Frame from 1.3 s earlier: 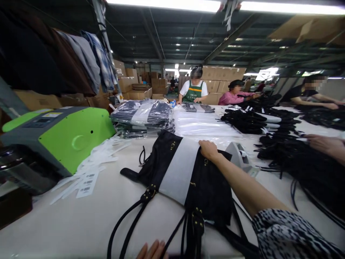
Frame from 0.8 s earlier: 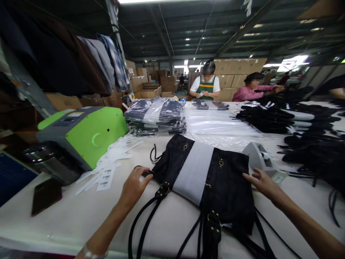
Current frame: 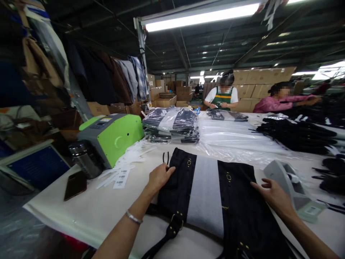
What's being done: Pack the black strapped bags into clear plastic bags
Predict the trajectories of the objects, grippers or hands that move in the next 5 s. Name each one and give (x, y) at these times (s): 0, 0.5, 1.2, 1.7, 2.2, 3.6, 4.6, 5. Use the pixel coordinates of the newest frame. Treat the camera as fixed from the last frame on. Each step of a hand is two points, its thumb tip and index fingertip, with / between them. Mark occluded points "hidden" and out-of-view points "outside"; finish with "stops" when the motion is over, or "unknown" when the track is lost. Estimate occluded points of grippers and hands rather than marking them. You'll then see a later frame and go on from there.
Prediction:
black strapped bag with white wrap band: (206, 193) (206, 193) (205, 192) (205, 192) (202, 188) (200, 190) (198, 196) (198, 197)
left hand: (173, 169)/(169, 172) (174, 166)/(171, 168) (178, 153)/(175, 153) (178, 148)/(177, 152) (180, 148)/(178, 148) (176, 144)/(175, 149) (175, 150)/(172, 148) (181, 156)/(180, 155)
right hand: (252, 182)/(259, 181) (251, 183)/(253, 186) (247, 182)/(249, 185) (247, 182)/(250, 184) (248, 170)/(250, 177) unknown

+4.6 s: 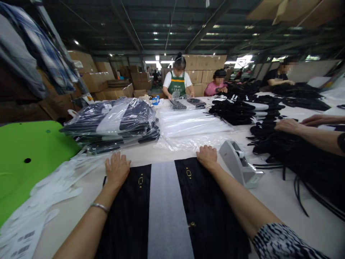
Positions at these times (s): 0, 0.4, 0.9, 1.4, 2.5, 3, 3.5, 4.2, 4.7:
black strapped bag with white wrap band: (166, 206) (167, 207) (168, 200) (163, 186) stops
clear plastic bag: hidden hidden hidden hidden (192, 125) (156, 136) (51, 166) (62, 168) (131, 221)
left hand: (129, 158)/(125, 156) (139, 164)/(138, 161) (135, 164)/(135, 161) unknown
right hand: (197, 149)/(200, 149) (186, 150)/(190, 144) (188, 153)/(191, 149) (184, 151)/(187, 145) (184, 151)/(186, 148) (185, 151)/(187, 146) (187, 151)/(190, 143) (189, 151)/(191, 141) (199, 192)/(195, 176)

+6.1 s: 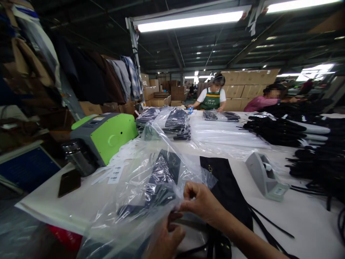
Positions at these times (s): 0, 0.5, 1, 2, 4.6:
clear plastic bag: (148, 194) (163, 191) (160, 218) (138, 246) (195, 140)
right hand: (178, 207)/(188, 202) (192, 181)/(202, 184) (154, 204)/(157, 201) (142, 232)/(144, 248) (223, 153)/(227, 156)

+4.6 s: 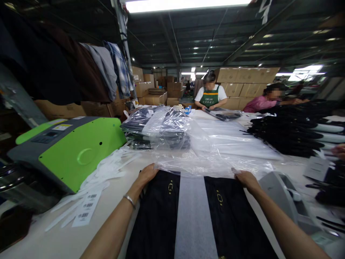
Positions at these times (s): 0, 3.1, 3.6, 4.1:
black strapped bag with white wrap band: (194, 217) hidden outside (196, 188)
clear plastic bag: (197, 153) hidden outside (200, 208)

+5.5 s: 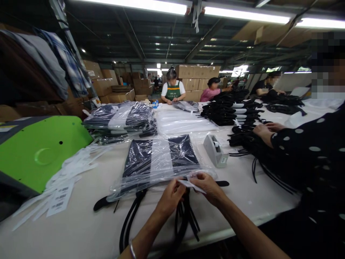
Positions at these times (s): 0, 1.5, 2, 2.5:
clear plastic bag: (161, 167) (161, 164) (161, 173) (164, 174)
left hand: (184, 185)/(184, 180) (164, 162)/(168, 162) (151, 219)/(157, 215) (116, 206)/(110, 197)
right hand: (190, 180)/(190, 177) (174, 172)/(173, 170) unknown

